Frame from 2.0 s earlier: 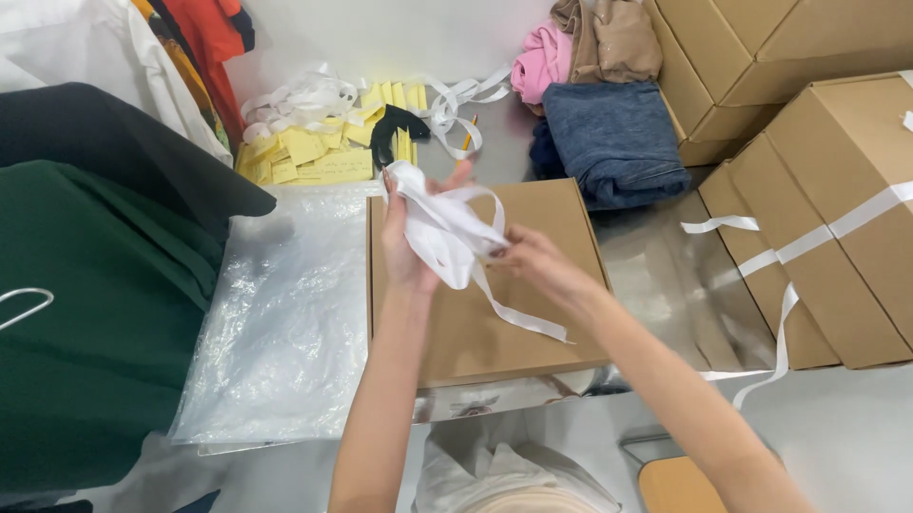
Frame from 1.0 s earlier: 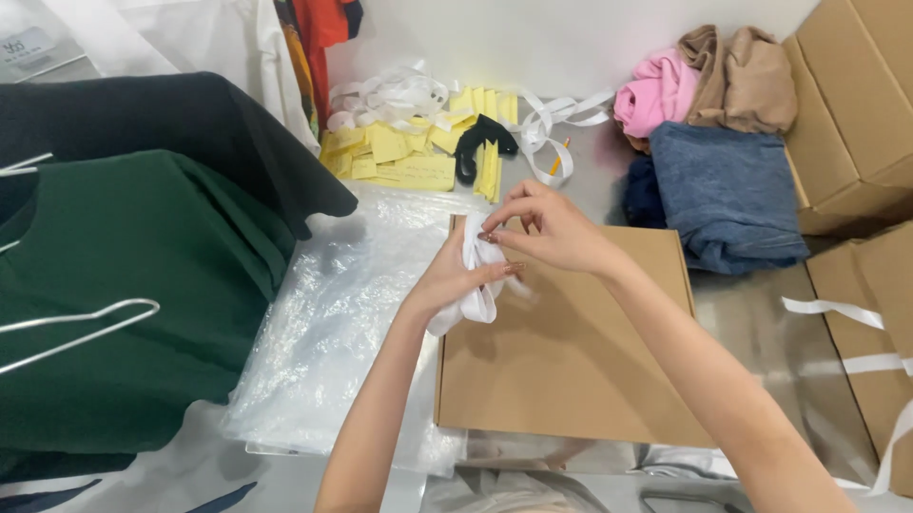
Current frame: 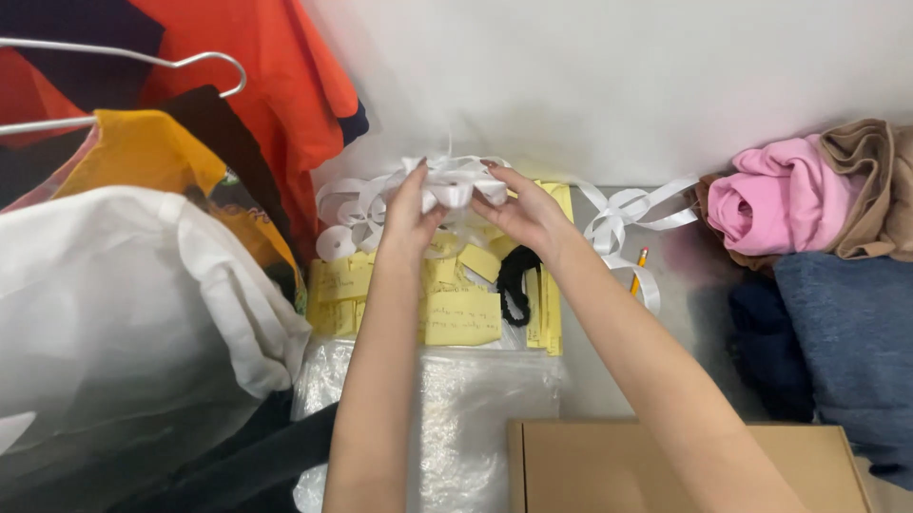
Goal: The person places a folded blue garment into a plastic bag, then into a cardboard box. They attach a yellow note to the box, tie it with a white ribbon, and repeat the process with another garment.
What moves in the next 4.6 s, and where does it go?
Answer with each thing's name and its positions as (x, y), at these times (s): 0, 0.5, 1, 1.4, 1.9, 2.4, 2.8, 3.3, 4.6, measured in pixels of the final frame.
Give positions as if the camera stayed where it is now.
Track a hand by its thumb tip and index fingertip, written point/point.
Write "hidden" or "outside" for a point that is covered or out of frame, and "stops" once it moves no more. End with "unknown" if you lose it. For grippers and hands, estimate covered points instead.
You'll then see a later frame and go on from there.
bundle of white ribbon: (454, 182) (433, 195) stops
brown cardboard box: (685, 477) (685, 477) (685, 477) (685, 477) outside outside outside outside (696, 457)
left hand: (427, 153)/(413, 166) (389, 167)/(401, 198) (441, 361)/(431, 346) outside/(483, 510) outside outside outside outside (545, 455)/(504, 381)
right hand: (488, 164)/(483, 163) (526, 201)/(519, 199) (722, 353)/(706, 331) outside/(848, 481) outside outside outside outside (853, 425)/(881, 371)

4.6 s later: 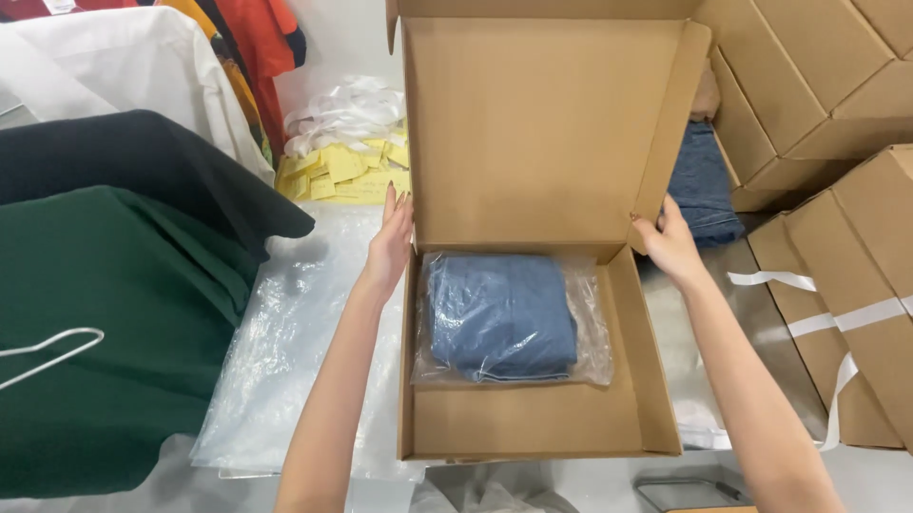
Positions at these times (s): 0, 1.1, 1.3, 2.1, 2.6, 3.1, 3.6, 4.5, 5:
brown cardboard box: (531, 249) (524, 253) (524, 253) (524, 253) (524, 253) (524, 253) (514, 258) (518, 271) (572, 365)
folded light blue denim garment: (499, 316) (511, 314) (516, 327) (315, 352) (301, 340) (293, 341) stops
clear plastic bag: (511, 319) (514, 315) (517, 328) (326, 343) (304, 343) (289, 347) stops
left hand: (403, 207)/(388, 185) (454, 299)/(426, 318) (467, 287)/(447, 312) (274, 393)/(277, 379) (284, 382)/(288, 374) (305, 365)/(239, 402) (395, 209)/(372, 198) (401, 301)/(382, 269) (413, 386)/(352, 329)
right hand: (628, 217)/(647, 184) (579, 293)/(580, 309) (576, 310)/(574, 316) (371, 239)/(367, 253) (372, 259)/(383, 254) (452, 238)/(442, 221) (632, 211)/(657, 179) (613, 268)/(622, 254) (859, 353)/(840, 260)

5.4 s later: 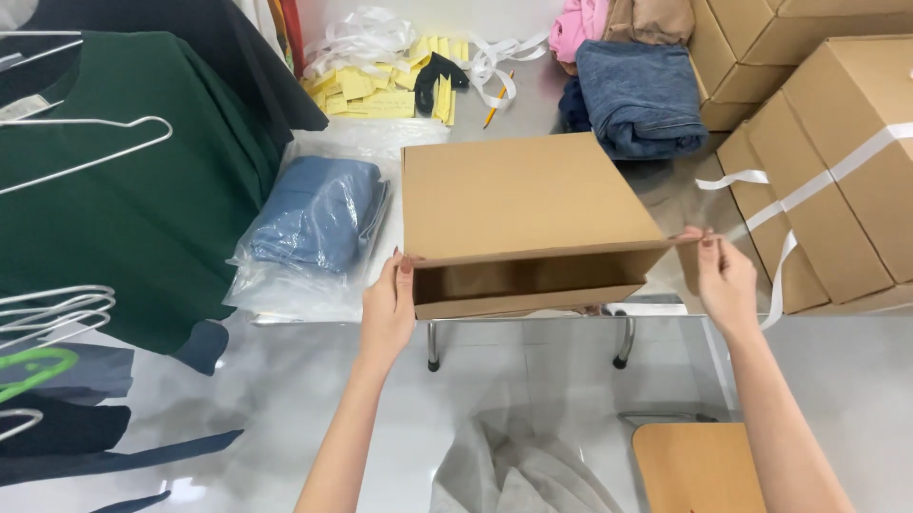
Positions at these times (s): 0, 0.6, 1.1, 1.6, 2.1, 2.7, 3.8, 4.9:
brown cardboard box: (525, 221) (536, 229) (584, 227) (580, 185) (560, 170) (537, 221) outside outside
left hand: (403, 265)/(422, 261) (400, 261)/(413, 260) (400, 205)/(395, 176) (393, 172)/(396, 138) (405, 193)/(383, 164) (396, 255)/(393, 244) outside outside
right hand: (705, 235)/(679, 237) (700, 253)/(692, 252) (800, 186)/(739, 180) (797, 138)/(736, 136) (705, 185)/(727, 154) (689, 246)/(665, 238) outside outside

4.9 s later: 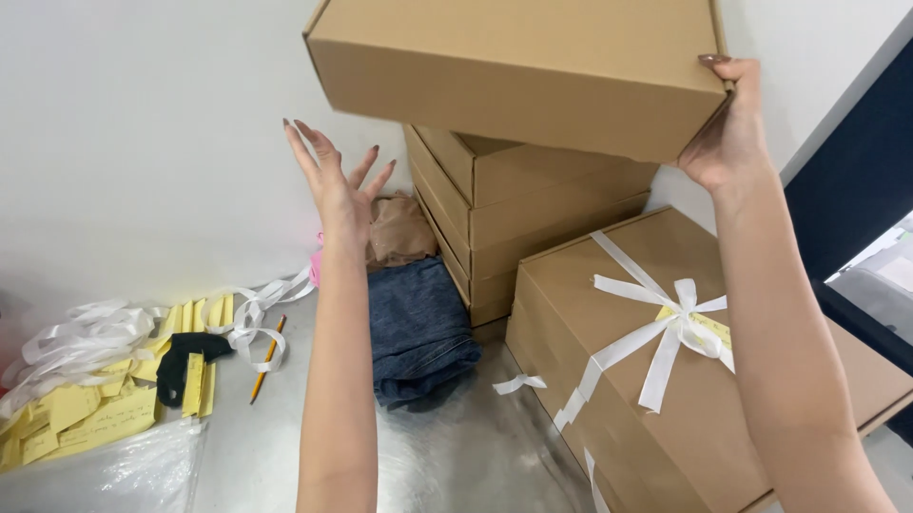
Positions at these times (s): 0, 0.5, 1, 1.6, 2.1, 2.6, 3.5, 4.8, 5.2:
brown cardboard box: (521, 71) (557, 70) (550, 58) (538, 94) (538, 94) hidden hidden hidden hidden
left hand: (317, 131)/(285, 128) (415, 130)/(437, 129) (475, 138)/(442, 109) (358, 290)/(329, 261) outside outside outside outside outside
right hand: (717, 65)/(700, 74) (709, 61)/(726, 77) (573, 126)/(622, 89) (451, 214)/(444, 175) (283, 382)/(271, 369) (125, 494)/(146, 465) (243, 457)/(234, 447) (166, 393)/(172, 389) (220, 456)/(240, 436)

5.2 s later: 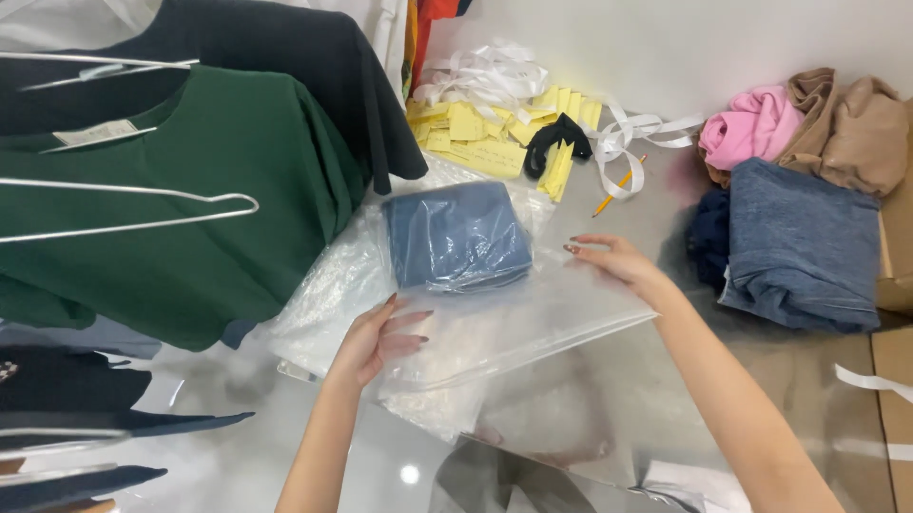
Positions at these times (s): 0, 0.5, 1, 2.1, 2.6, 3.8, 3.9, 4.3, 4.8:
folded light blue denim garment: (456, 237) (456, 237) (456, 237) (456, 237) (453, 231) (471, 252) (482, 272) (525, 329) (641, 349)
clear plastic bag: (492, 292) (500, 315) (498, 321) (497, 299) (486, 308) (539, 321) (551, 333) (626, 395) (498, 329)
left hand: (394, 297)/(409, 299) (433, 375)/(431, 359) (434, 372)/(370, 344) (555, 376)/(545, 370) (444, 305)/(446, 301) (370, 269)/(373, 266) (383, 262)/(387, 250) (446, 277)/(449, 284) (333, 279)/(339, 285)
right hand: (567, 248)/(571, 241) (629, 335)/(610, 336) (579, 339)/(566, 333) (519, 307)/(501, 326) (483, 235)/(482, 245) (493, 241)/(530, 263) (509, 246)/(542, 272) (566, 316)/(567, 295) (694, 339)/(685, 329)

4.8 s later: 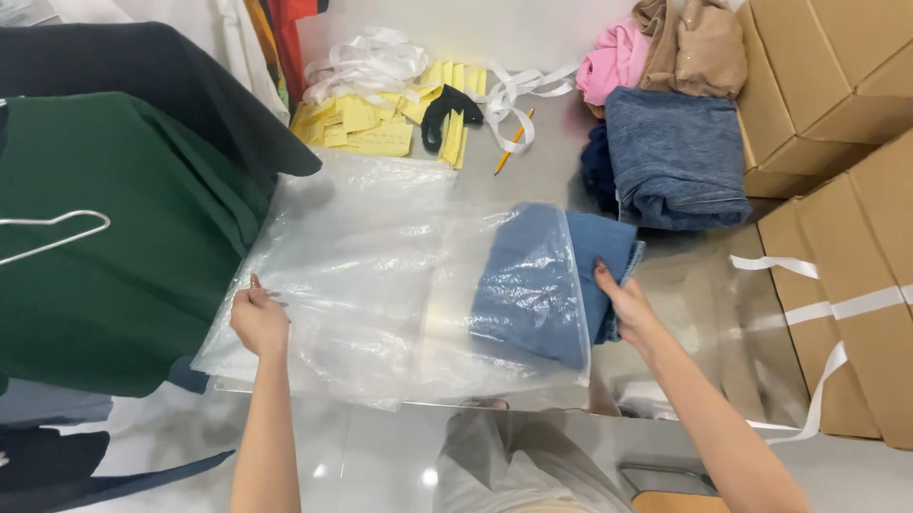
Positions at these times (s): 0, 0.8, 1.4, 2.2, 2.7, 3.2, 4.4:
folded light blue denim garment: (553, 285) (732, 138) (706, 138) stops
clear plastic bag: (421, 299) (449, 254) (448, 263) (464, 270) (474, 270) (464, 277) (468, 279)
left hand: (254, 290)/(263, 295) (312, 272)/(320, 279) (345, 315)/(324, 334) (347, 351)/(349, 355) (349, 351)/(362, 364) (317, 372)/(307, 374) (355, 376)/(355, 378)
right hand: (594, 264)/(591, 258) (786, 159)/(767, 165) (674, 225)/(715, 218) (598, 279)/(600, 287) (601, 283)/(600, 290) (599, 306)/(607, 307) (534, 306)/(536, 280)

